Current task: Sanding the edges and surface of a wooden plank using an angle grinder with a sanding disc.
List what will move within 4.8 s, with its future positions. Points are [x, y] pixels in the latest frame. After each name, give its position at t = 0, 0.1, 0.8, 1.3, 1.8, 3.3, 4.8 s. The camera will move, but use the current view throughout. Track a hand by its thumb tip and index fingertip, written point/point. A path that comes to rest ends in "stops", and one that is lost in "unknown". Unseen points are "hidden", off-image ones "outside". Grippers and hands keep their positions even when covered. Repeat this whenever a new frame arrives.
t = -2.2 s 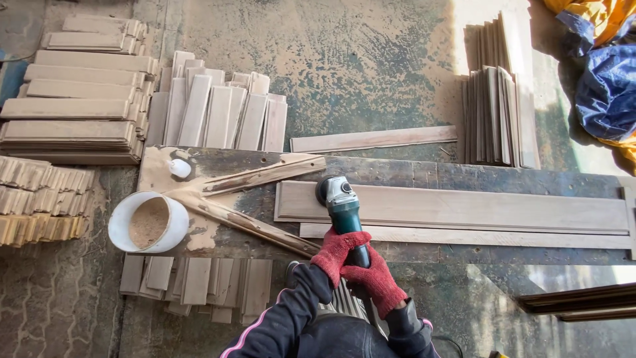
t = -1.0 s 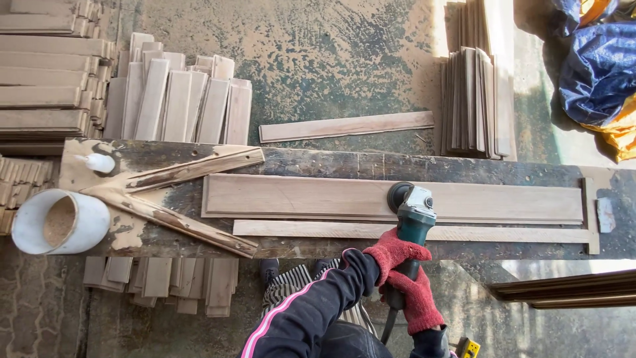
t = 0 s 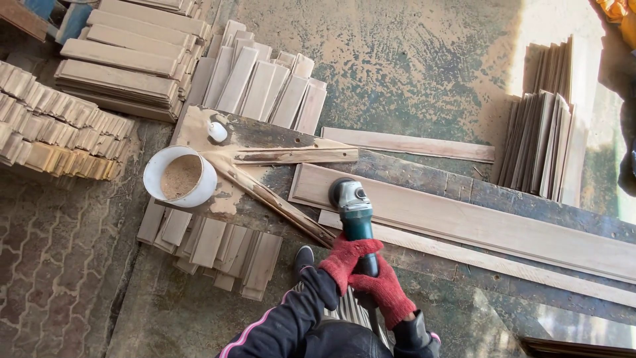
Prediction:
teal angle grinder: [357, 223] [378, 229] [332, 221] [358, 220] [399, 231] [379, 225] [332, 209]
left hand: [377, 248]/[370, 238] [397, 256]/[389, 244] [352, 245]/[346, 235] [374, 244]/[369, 233] [414, 258]/[407, 243] [396, 249]/[389, 238] [352, 231]/[347, 224]
right hand: [353, 280]/[359, 260] [367, 285]/[373, 267] [330, 277]/[337, 259] [349, 272]/[355, 259] [387, 271]/[384, 265] [372, 268]/[371, 263] [330, 255]/[331, 243]

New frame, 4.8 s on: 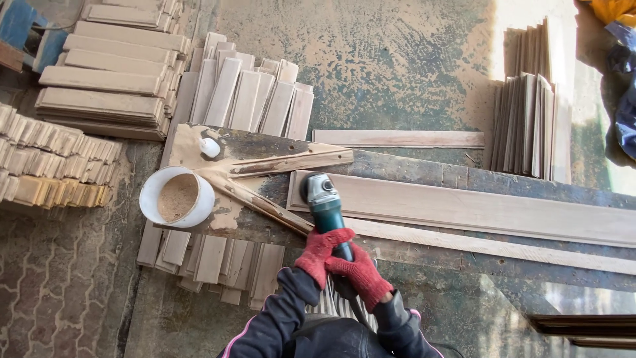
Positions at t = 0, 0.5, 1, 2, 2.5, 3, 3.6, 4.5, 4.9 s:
teal angle grinder: [328, 216] [414, 214] [505, 233] [479, 223] [503, 229] [481, 226] [486, 227] [432, 212] [501, 214]
left hand: [350, 236]/[345, 230] [433, 235]/[423, 229] [526, 257]/[508, 245] [501, 244]/[485, 234] [527, 252]/[512, 241] [507, 249]/[493, 241] [510, 249]/[492, 239] [459, 229]/[448, 224] [531, 235]/[511, 225]
right hand: [331, 263]/[332, 250] [412, 256]/[407, 251] [492, 270]/[481, 268] [473, 262]/[464, 258] [493, 269]/[483, 264] [473, 270]/[465, 262] [475, 269]/[468, 264] [441, 259]/[433, 248] [495, 255]/[485, 253]

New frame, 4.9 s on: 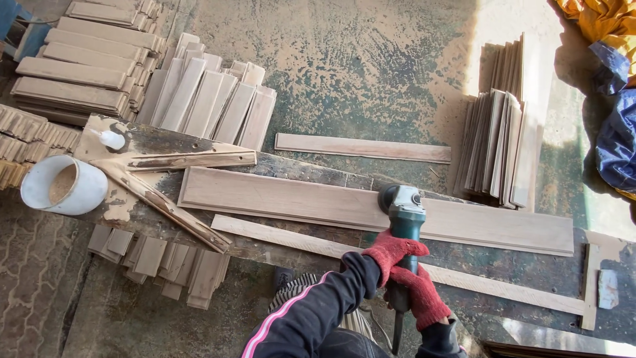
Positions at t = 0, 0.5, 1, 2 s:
teal angle grinder: [404, 228] [345, 220] [216, 225] [313, 245]
long wide wooden plank: [374, 211] [374, 211] [354, 201] [378, 224]
left hand: [421, 252]/[413, 239] [361, 242]/[357, 235] [234, 244]/[241, 228] [332, 268]/[331, 254]
right hand: [393, 271]/[391, 268] [344, 271]/[345, 261] [317, 210]/[336, 186] [329, 293]/[334, 268]

